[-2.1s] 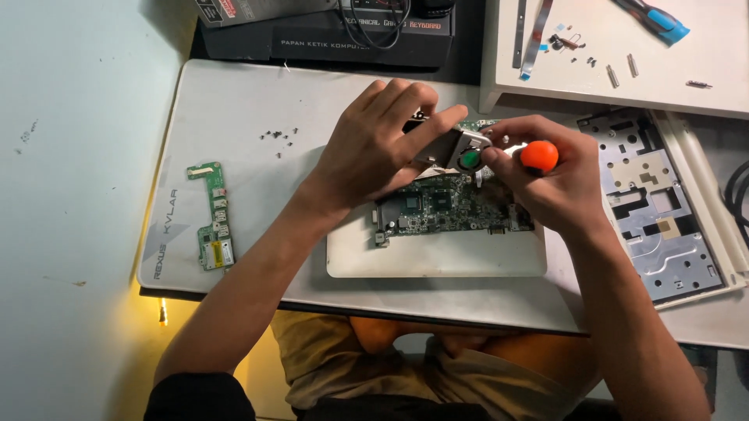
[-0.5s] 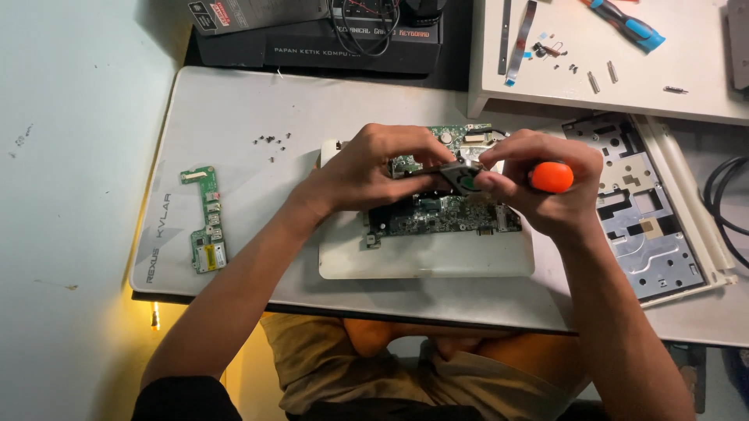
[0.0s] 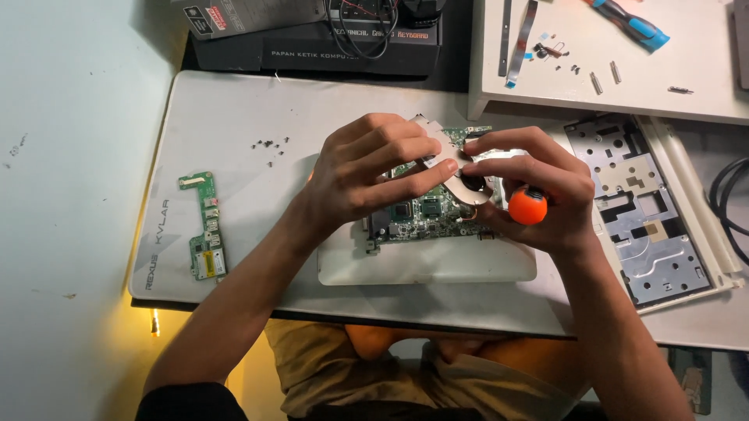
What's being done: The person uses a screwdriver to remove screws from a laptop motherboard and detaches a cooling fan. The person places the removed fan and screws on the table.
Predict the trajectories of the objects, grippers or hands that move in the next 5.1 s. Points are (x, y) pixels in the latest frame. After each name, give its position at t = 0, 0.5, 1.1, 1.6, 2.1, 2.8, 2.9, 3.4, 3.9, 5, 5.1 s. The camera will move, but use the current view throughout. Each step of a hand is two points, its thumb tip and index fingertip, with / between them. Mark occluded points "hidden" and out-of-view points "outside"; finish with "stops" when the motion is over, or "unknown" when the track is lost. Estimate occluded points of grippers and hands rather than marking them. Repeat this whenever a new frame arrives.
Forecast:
silver cooling fan with heatsink plate: (447, 161) (452, 159) (455, 138) (434, 148) (424, 150) (425, 151) (428, 153) (426, 151) (378, 120) (436, 149) (447, 156)
orange-handled screwdriver: (528, 205) (534, 191) (541, 162) (516, 180) (496, 190) (490, 190) (488, 192) (487, 193) (500, 191) (522, 196) (521, 195)
left hand: (453, 173)/(454, 169) (446, 169)/(451, 167) (437, 155)/(426, 66) (441, 153)/(439, 119) (443, 141)/(435, 134) (447, 144)/(442, 141) (449, 144)/(441, 142) (444, 147)/(438, 143) (395, 99)/(407, 98) (384, 114)/(452, 120) (435, 151)/(455, 145)
right hand: (472, 199)/(469, 173) (491, 202)/(469, 140) (486, 159)/(482, 124) (471, 175)/(470, 145) (452, 184)/(444, 149) (455, 170)/(449, 150) (450, 172)/(447, 156) (448, 175)/(451, 161) (456, 191)/(463, 149) (497, 154)/(494, 155) (500, 148)/(488, 152)

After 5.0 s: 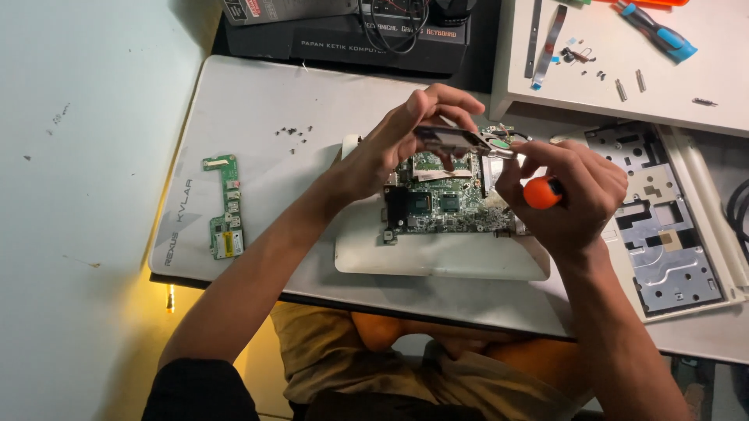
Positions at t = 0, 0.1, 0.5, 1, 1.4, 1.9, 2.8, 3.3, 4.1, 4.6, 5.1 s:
silver cooling fan with heatsink plate: (461, 140) (471, 149) (460, 155) (461, 156) (462, 160) (465, 156) (417, 81) (267, 196) (290, 196) stops
orange-handled screwdriver: (542, 192) (541, 191) (561, 176) (568, 165) (567, 162) (580, 157) (568, 149) (500, 163) (562, 122) (549, 122) (554, 120)
left hand: (419, 100)/(479, 113) (463, 140)/(480, 138) (464, 155)/(484, 132) (462, 150)/(484, 134) (470, 153)/(486, 132) (455, 153)/(461, 125) (398, 75)/(396, 63) (253, 191)/(252, 201) unknown
right hand: (519, 151)/(516, 150) (523, 145)/(511, 147) (517, 148)/(523, 120) (509, 147)/(518, 144) (507, 148)/(513, 139) (513, 144)/(521, 136) (520, 134)/(542, 103) (506, 171)/(488, 134) (560, 120)/(564, 101) (548, 127)/(546, 107) (551, 118)/(553, 108)

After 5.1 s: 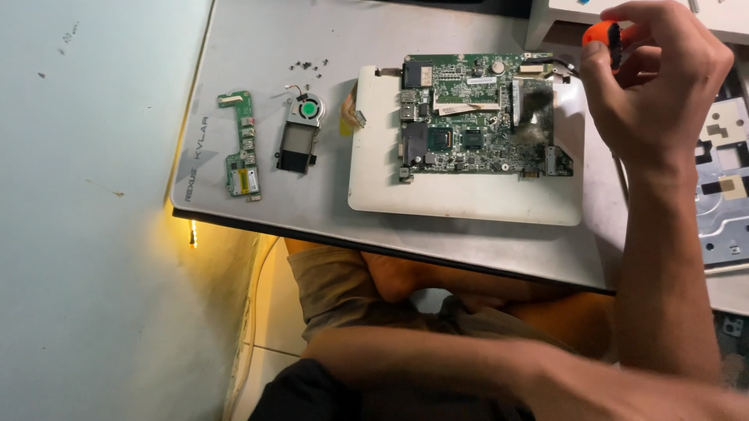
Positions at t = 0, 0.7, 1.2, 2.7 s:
orange-handled screwdriver: (604, 42) (595, 127) (589, 134) hidden
left hand: outside (463, 48)/(452, 37) (436, 133)/(467, 56) (463, 94)/(458, 96)
right hand: (601, 40)/(605, 27) (585, 111)/(613, 120) (580, 113)/(600, 116) (531, 98)/(535, 104)

